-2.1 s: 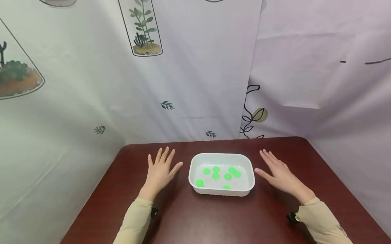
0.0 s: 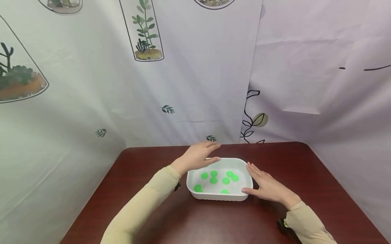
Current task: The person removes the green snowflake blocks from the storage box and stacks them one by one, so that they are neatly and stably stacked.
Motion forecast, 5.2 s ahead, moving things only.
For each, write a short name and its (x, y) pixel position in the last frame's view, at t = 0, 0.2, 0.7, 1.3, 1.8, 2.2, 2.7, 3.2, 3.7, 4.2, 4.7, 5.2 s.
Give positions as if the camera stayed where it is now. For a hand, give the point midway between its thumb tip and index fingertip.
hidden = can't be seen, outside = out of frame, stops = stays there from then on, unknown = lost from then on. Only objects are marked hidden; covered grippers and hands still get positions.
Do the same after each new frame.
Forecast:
green snowflake block: (235, 178) (235, 178) (235, 178) (235, 178) (235, 178) (235, 178) (239, 181) (239, 181) (239, 181) (235, 170) (216, 151) (191, 139)
left hand: (218, 154) (223, 157) (232, 168) (233, 179) (231, 181) (231, 181) (235, 183) (239, 186) (238, 186) (237, 174) (218, 154) (192, 142)

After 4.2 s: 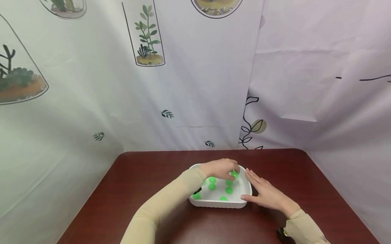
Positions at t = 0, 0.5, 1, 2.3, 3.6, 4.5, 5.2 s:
green snowflake block: (235, 175) (216, 156) (191, 144) (173, 165) (172, 166) hidden (171, 166)
left hand: (236, 179) (217, 159) (191, 146) (170, 166) (169, 167) (203, 150) (231, 170)

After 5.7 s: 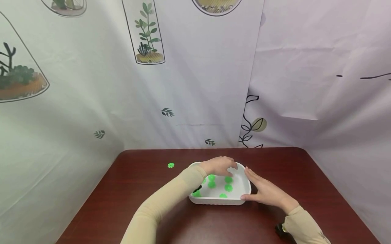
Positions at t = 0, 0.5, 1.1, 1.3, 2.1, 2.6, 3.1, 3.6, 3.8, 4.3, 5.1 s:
green snowflake block: (229, 180) (229, 180) (230, 178) (230, 178) (228, 182) (228, 182) (227, 180) (219, 165) (211, 158) (188, 151) (172, 158)
left hand: (233, 175) (233, 178) (231, 183) (229, 184) (225, 185) (225, 185) (225, 178) (218, 163) (210, 156) (186, 149) (166, 156)

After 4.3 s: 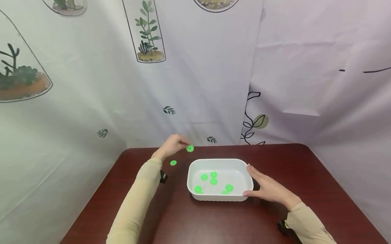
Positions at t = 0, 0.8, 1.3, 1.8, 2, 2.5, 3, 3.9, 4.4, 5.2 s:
green snowflake block: (190, 148) (174, 156) (174, 160) stops
left hand: (188, 146) (169, 154) (168, 160) (167, 160) (167, 160) (171, 163) (171, 163) (189, 148) (216, 155) (235, 181)

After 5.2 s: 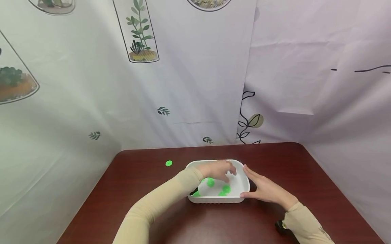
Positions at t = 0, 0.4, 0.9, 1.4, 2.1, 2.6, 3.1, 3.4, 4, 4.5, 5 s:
green snowflake block: (227, 188) (227, 188) (227, 189) (228, 189) (226, 190) (223, 190) (222, 188) (221, 187) (223, 176) (209, 159) (184, 146)
left hand: (231, 181) (231, 188) (228, 192) (227, 192) (225, 194) (220, 193) (218, 191) (219, 187) (222, 175) (207, 157) (180, 144)

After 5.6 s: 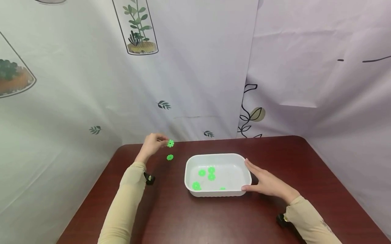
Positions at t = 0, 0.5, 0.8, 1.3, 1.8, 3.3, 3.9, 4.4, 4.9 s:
green snowflake block: (170, 144) (170, 152) (170, 155) (170, 156) stops
left hand: (165, 142) (164, 151) (164, 154) (163, 156) (163, 156) (184, 138) (205, 148) (213, 162) (213, 167)

